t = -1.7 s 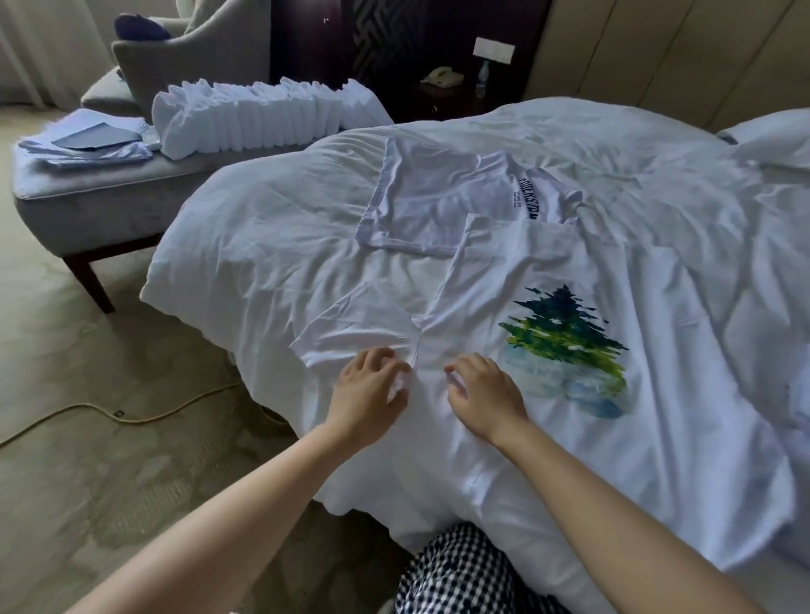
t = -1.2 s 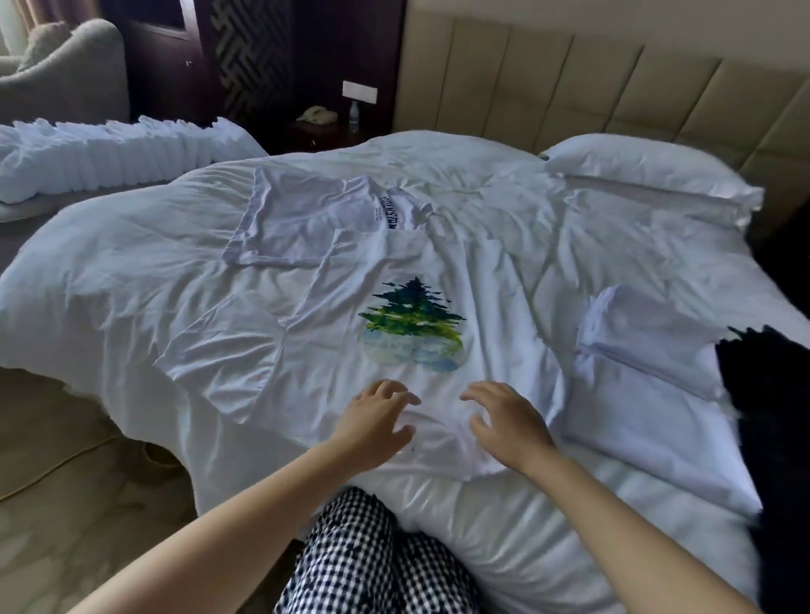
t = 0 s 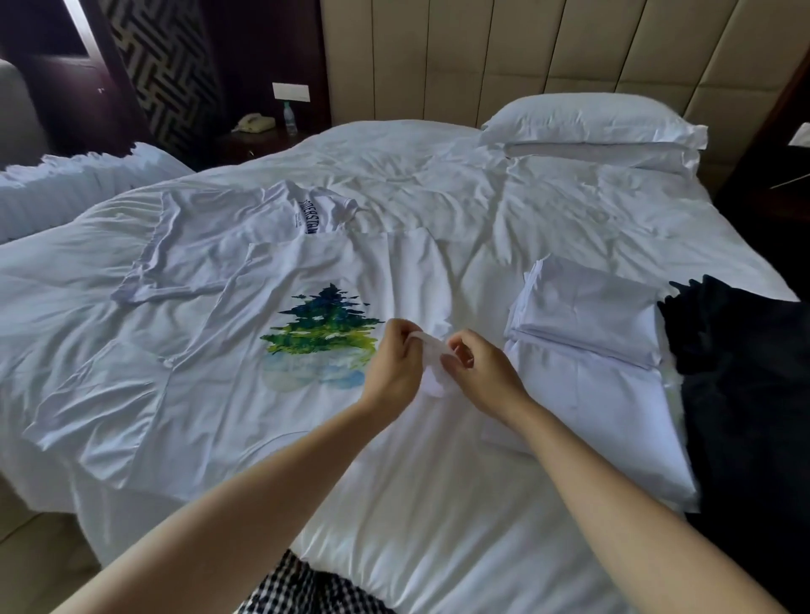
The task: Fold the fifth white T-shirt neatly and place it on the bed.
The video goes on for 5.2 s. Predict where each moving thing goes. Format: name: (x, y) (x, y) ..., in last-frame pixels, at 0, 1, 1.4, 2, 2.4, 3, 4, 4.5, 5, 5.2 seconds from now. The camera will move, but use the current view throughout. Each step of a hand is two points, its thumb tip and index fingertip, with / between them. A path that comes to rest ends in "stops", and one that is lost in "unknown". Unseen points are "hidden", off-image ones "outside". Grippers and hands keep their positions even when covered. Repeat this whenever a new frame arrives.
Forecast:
white T-shirt with green tree print: (310, 354) (258, 373) (233, 369) (240, 374) (225, 379) (228, 379) (240, 426) (275, 375) (280, 357) (264, 341)
left hand: (411, 338)/(420, 337) (261, 361)/(250, 387) (119, 446)/(123, 471) (128, 461)/(108, 475) (135, 474)/(70, 469) (177, 486)/(173, 455) (230, 382)/(237, 369) (270, 307)/(286, 294) (265, 287)/(269, 288) (236, 278)/(233, 274)
right hand: (441, 354)/(445, 357) (245, 253)/(224, 248) (43, 368)/(21, 373) (103, 404)/(61, 400) (226, 444)/(222, 436) (266, 496)/(250, 461) (297, 359)/(293, 342) (326, 289)/(316, 283) (324, 246)/(317, 243) (278, 219)/(269, 216)

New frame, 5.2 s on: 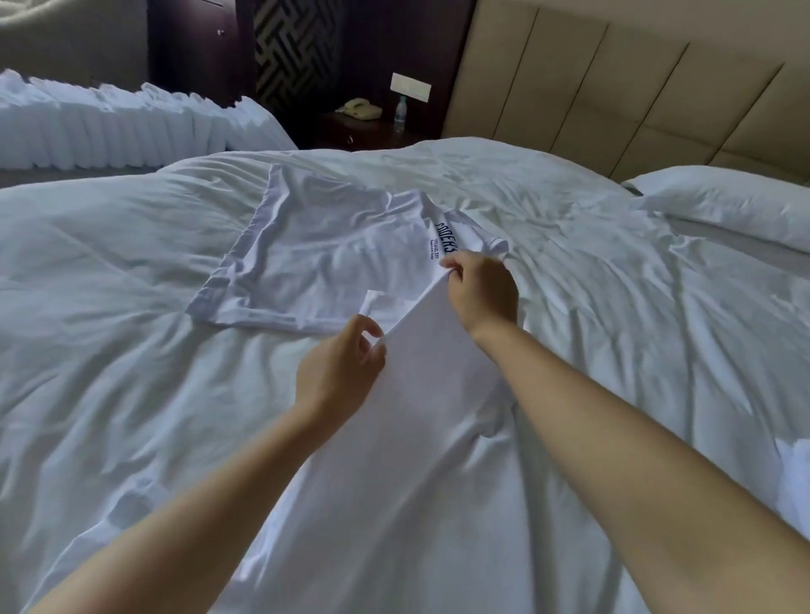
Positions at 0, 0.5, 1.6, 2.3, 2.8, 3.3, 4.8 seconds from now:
white T-shirt with green tree print: (405, 468) (397, 456) outside outside outside outside (401, 613)
left hand: (379, 344)/(376, 335) (341, 371)/(356, 352) outside/(96, 581) outside/(85, 541) (92, 578)/outside outside outside/(349, 610)
right hand: (462, 269)/(444, 258) (371, 299)/(370, 275) outside outside outside outside outside/(411, 592)

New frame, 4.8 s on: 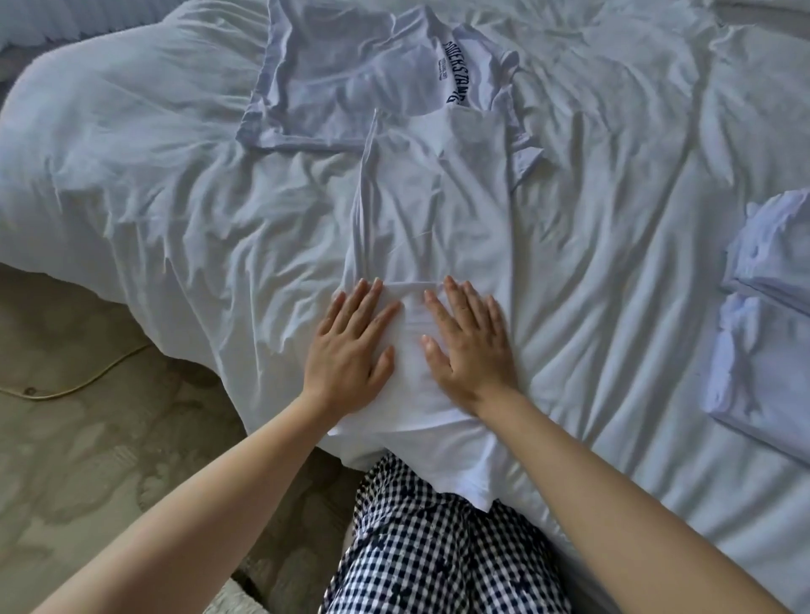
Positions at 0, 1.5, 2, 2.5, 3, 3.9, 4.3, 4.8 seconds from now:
white T-shirt with green tree print: (424, 297) (434, 341) (440, 347) (463, 343) (446, 249) (444, 241) (448, 245) (445, 258)
left hand: (391, 341)/(392, 299) (316, 441)/(328, 408) (313, 441)/(315, 431) (344, 351)/(320, 369) (366, 191)/(355, 192) (359, 278)/(339, 251) (370, 316)/(374, 294) (369, 350)/(375, 316)
right hand: (427, 338)/(431, 291) (494, 495)/(460, 466) (522, 446)/(531, 479) (586, 332)/(569, 365) (538, 199)/(531, 218) (528, 286)/(548, 261) (517, 328)/(509, 307) (504, 369)/(495, 342)

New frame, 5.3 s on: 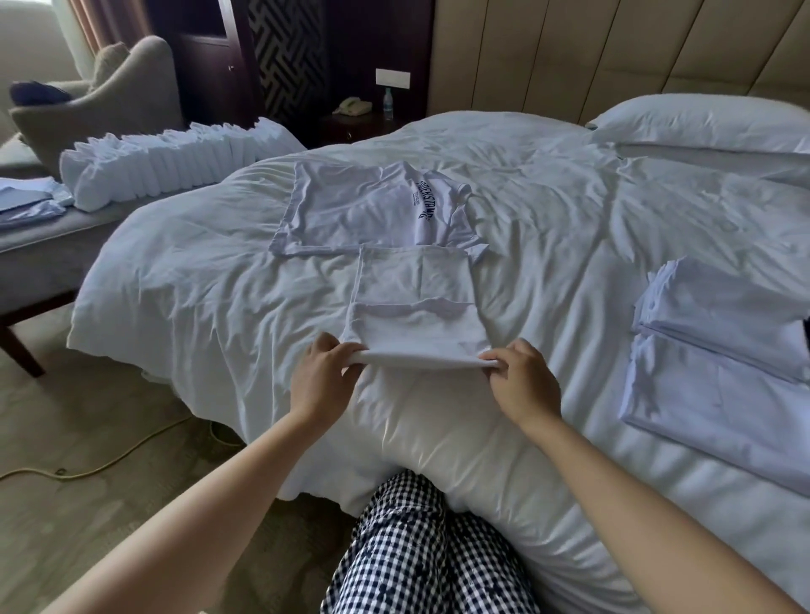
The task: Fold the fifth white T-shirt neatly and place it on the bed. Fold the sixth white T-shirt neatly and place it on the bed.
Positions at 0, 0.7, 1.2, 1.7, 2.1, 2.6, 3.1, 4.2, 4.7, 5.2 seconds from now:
white T-shirt with green tree print: (418, 314) (446, 358) (435, 377) (430, 395) (434, 388) (436, 384) (533, 363) (665, 417) (711, 408) (711, 408)
left hand: (361, 365)/(362, 350) (382, 298)/(367, 305) (380, 300)/(366, 315) (382, 316)/(367, 313) (377, 331)/(349, 313) (379, 365)/(379, 344) (505, 332)/(505, 306) (646, 384)/(644, 357) (561, 354)/(560, 320) (439, 292)/(435, 267)
right hand: (491, 368)/(480, 357) (548, 300)/(551, 320) (500, 298)/(499, 311) (486, 323)/(494, 321) (484, 340)/(503, 326) (497, 383)/(486, 348) (640, 373)/(628, 327) outside/(801, 424) (637, 359)/(630, 342) (486, 277)/(486, 262)

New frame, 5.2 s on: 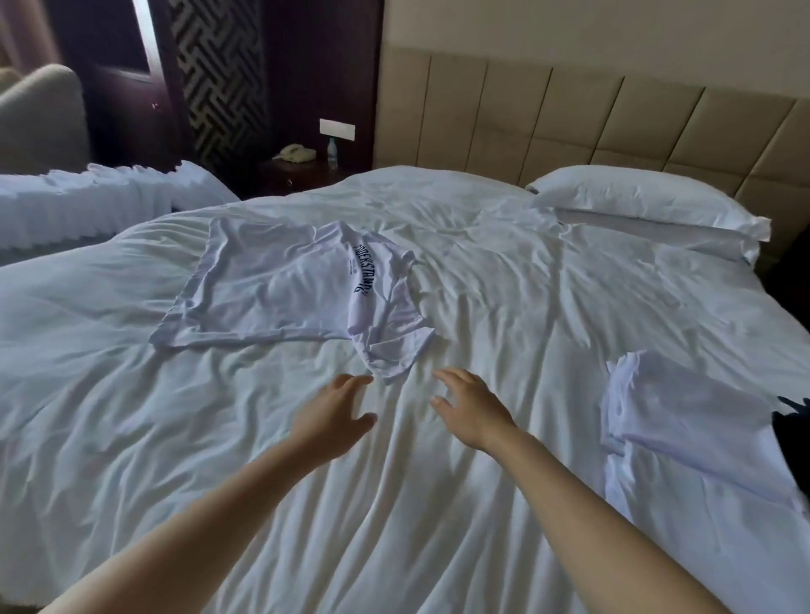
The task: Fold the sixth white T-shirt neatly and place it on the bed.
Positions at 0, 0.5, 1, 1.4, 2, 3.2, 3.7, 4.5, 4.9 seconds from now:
white T-shirt with CODERSTANDING lettering: (297, 285) (297, 285) (309, 304) (294, 379) (243, 424) (261, 416) (275, 479) hidden hidden
left hand: (373, 412)/(369, 374) (394, 359)/(385, 321) (371, 386)/(368, 391) (289, 528)/(219, 544) (296, 540)/(299, 483) (275, 481)/(273, 491) (218, 446)/(213, 466) unknown
right hand: (433, 392)/(433, 367) (411, 380)/(415, 347) (418, 407)/(416, 366) (400, 489)/(374, 438) (373, 521)/(341, 473) (401, 422)/(397, 423) (484, 450)/(470, 440) unknown

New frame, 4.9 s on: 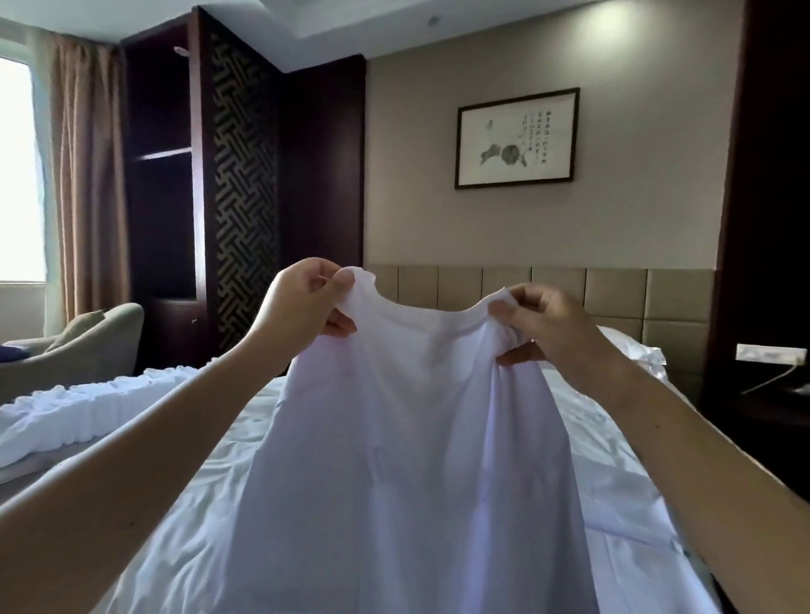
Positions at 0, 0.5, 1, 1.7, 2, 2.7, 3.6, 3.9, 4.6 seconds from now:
white T-shirt with CODERSTANDING lettering: (418, 481) (384, 396) (382, 299) (391, 506) (392, 528) (380, 538) (365, 512) (345, 511) (364, 518)
left hand: (349, 270)/(350, 284) (356, 283)/(357, 291) (331, 218)/(334, 224) (314, 554)/(310, 570) outside outside (226, 581)/(208, 599) (183, 537)/(163, 549) (212, 592)/(208, 566)
right hand: (489, 304)/(485, 307) (421, 300)/(421, 304) (425, 226)/(427, 229) (456, 566)/(462, 571) outside outside (235, 540)/(257, 540) (235, 504)/(235, 506) (244, 562)/(236, 558)

